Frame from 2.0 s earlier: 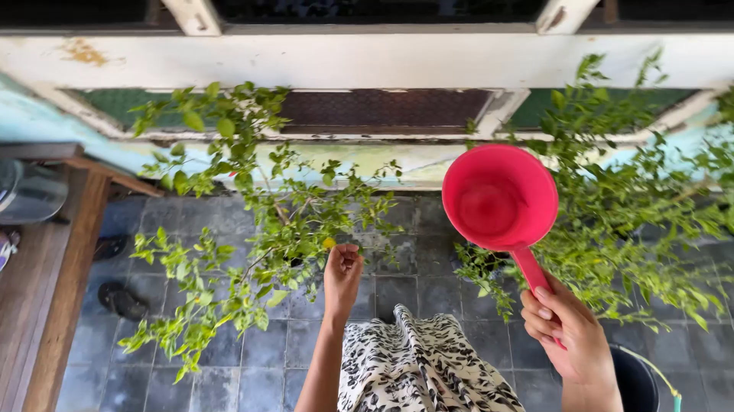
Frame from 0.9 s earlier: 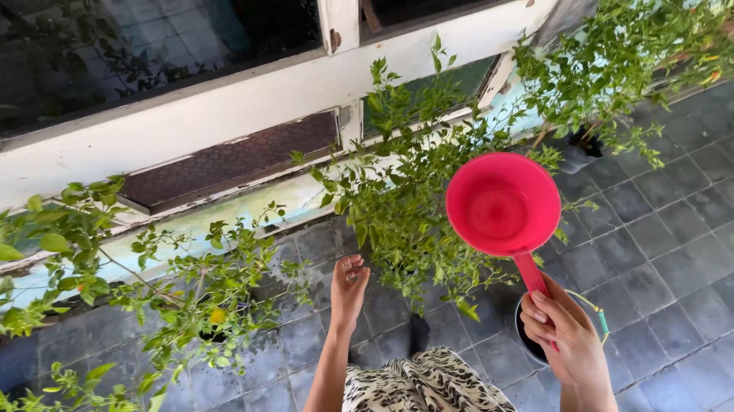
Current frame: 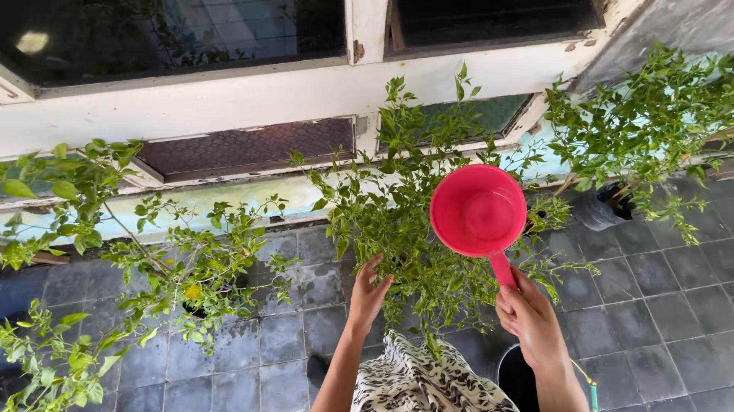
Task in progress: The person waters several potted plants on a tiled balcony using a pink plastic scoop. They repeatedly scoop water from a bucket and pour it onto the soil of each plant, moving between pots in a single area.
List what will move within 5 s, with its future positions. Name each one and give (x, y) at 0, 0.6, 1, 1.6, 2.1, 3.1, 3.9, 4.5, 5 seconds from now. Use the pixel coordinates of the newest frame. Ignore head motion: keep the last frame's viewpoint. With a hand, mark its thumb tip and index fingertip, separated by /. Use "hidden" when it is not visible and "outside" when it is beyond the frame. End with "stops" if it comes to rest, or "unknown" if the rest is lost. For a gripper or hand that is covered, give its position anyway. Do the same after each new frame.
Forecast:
pink plastic water scoop: (481, 219) (475, 217) (473, 217) (473, 220) (471, 221) (479, 269) (578, 295) (641, 255) (654, 207)
left hand: (393, 277)/(382, 256) (391, 280)/(382, 261) (390, 282)/(382, 263) (390, 282)/(382, 265) (390, 283)/(381, 265) (375, 319)/(376, 303) (457, 318)/(458, 303) (520, 289)/(518, 274) (525, 240)/(524, 228)
right hand: (504, 292)/(491, 269) (496, 285)/(487, 268) (498, 285)/(486, 266) (503, 285)/(489, 264) (497, 288)/(485, 265) (511, 348)/(495, 323) (611, 386)/(587, 354) (680, 341)/(650, 311) (683, 288)/(659, 262)

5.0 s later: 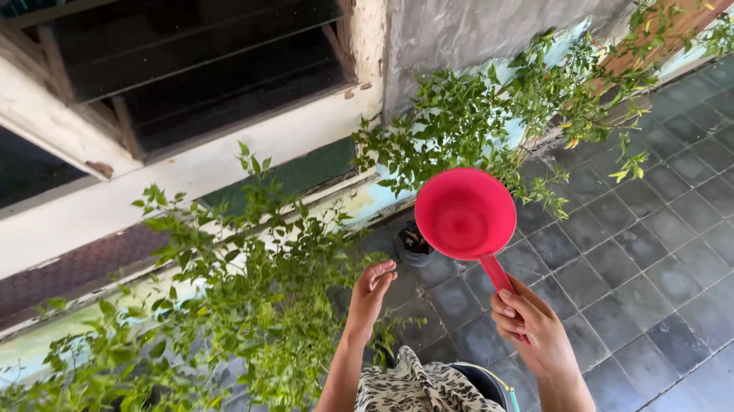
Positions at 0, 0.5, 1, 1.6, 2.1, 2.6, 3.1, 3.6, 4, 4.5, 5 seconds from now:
pink plastic water scoop: (468, 223) (480, 187) (472, 153) (488, 129) (483, 137) (481, 141) (478, 145) (481, 145) (481, 142) (494, 142) (553, 145)
left hand: (389, 278)/(391, 264) (367, 264)/(369, 251) (420, 243)/(416, 229) (447, 230)/(432, 222) (448, 230)/(441, 221) (446, 232)/(437, 222) (445, 232)/(438, 223) (445, 231)/(437, 222) (445, 232)/(439, 222) (450, 216)/(443, 206) (479, 197)/(480, 188)
right hand: (507, 295)/(488, 273) (508, 255)/(492, 232) (516, 206)/(497, 194) (531, 178)/(512, 168) (527, 185)/(509, 173) (524, 188)/(507, 173) (528, 188)/(508, 176) (527, 189)/(509, 174) (528, 186)/(509, 174) (539, 189)/(518, 174) (594, 202)/(571, 186)

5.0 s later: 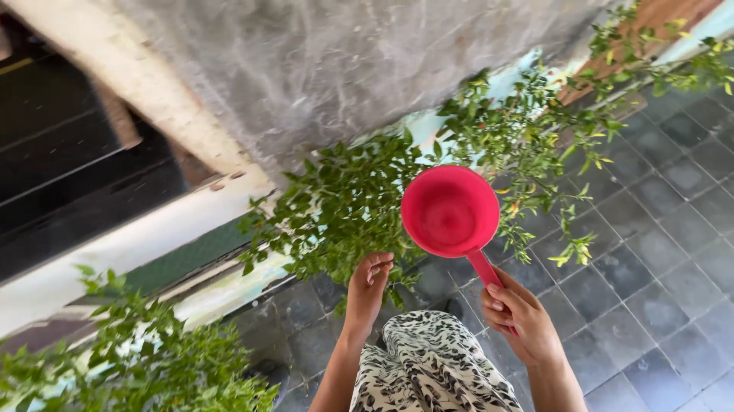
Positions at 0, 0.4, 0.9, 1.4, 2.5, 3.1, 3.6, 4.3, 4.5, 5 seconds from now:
pink plastic water scoop: (453, 220) (528, 196) (574, 141) (575, 128) (563, 128) (529, 128) (470, 160) (412, 189) stops
left hand: (387, 270)/(390, 257) (433, 253)/(436, 243) (478, 223)/(476, 214) (507, 219)/(500, 210) (509, 215)/(501, 206) (467, 221)/(460, 210) (394, 254)/(382, 240) (383, 275)/(371, 266) (384, 273)/(373, 264) (383, 269)/(375, 257)
right hand: (492, 289)/(473, 265) (566, 268)/(546, 244) (613, 199)/(591, 182) (606, 182)/(592, 165) (596, 181)/(583, 162) (580, 178)/(557, 167) (529, 204)/(504, 192) (465, 228)/(446, 215) (458, 232)/(441, 216) (464, 226)/(445, 218)

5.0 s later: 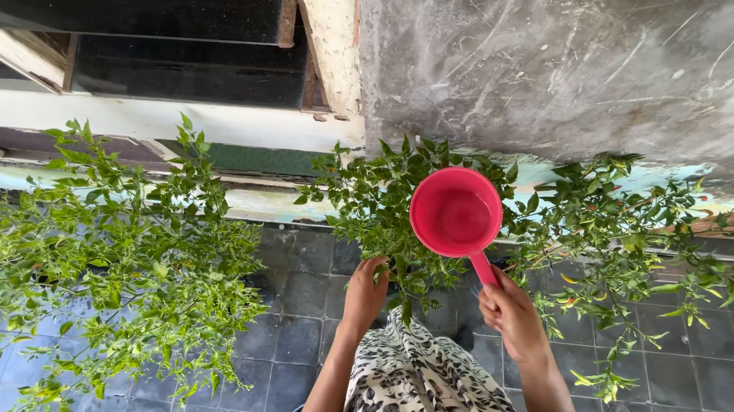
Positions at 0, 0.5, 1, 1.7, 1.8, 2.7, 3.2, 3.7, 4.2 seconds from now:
pink plastic water scoop: (459, 221) (490, 231) (571, 260) (611, 284) (612, 283) (600, 286) (600, 287) (593, 286) (593, 284)
left hand: (385, 275)/(385, 259) (397, 261)/(401, 246) (432, 279)/(438, 269) (506, 312)/(511, 298) (509, 310)/(509, 292) (505, 300)/(501, 280) stops
right hand: (486, 290)/(474, 269) (524, 313)/(504, 285) (573, 349)/(562, 319) (615, 363)/(614, 335) (618, 362)/(617, 333) (611, 361)/(612, 335) (614, 362)/(611, 335) (604, 360)/(606, 335) (615, 360)/(607, 332)

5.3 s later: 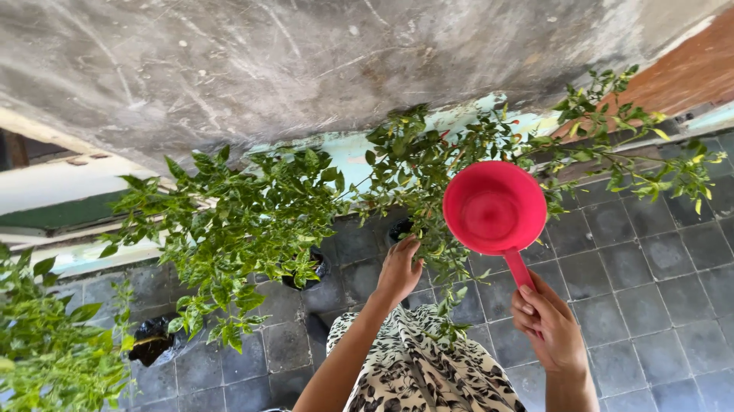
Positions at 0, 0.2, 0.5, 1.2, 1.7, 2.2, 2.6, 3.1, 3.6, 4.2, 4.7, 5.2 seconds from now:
pink plastic water scoop: (498, 217) (480, 209) (419, 206) (305, 230) (172, 267) (41, 341) outside outside outside outside outside outside
left hand: (420, 262)/(418, 243) (408, 271)/(406, 252) (350, 281)/(348, 261) (220, 334)/(216, 313) outside/(113, 396) outside outside outside outside outside outside outside
right hand: (526, 291)/(509, 266) (517, 284)/(499, 263) (468, 277)/(448, 259) (361, 292)/(343, 270) (244, 307)/(225, 296) (125, 358)/(111, 357) (38, 378)/(30, 371) outside outside outside outside outside

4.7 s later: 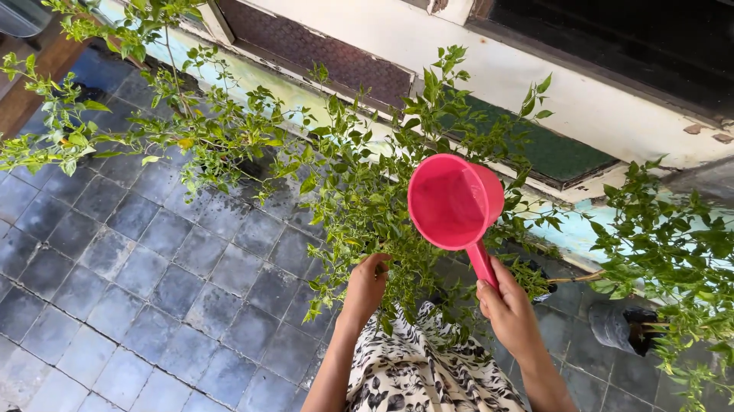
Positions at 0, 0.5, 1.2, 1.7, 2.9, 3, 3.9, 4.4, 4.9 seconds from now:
pink plastic water scoop: (458, 211) (456, 207) (458, 206) (464, 213) (425, 214) (403, 211) (312, 185) (263, 140) (221, 110)
left hand: (381, 277)/(389, 258) (383, 276)/(389, 257) (381, 276)/(387, 257) (381, 276)/(386, 259) (333, 276)/(335, 265) (309, 271)/(313, 259) (230, 245)/(235, 232) (183, 209)/(188, 199) (143, 180)/(140, 170)
right hand: (480, 287)/(478, 257) (487, 279)/(476, 251) (482, 280)/(479, 247) (499, 291)/(482, 262) (459, 302)/(442, 275) (432, 297)/(417, 271) (340, 263)/(331, 236) (290, 212)/(285, 189) (251, 172)/(247, 154)

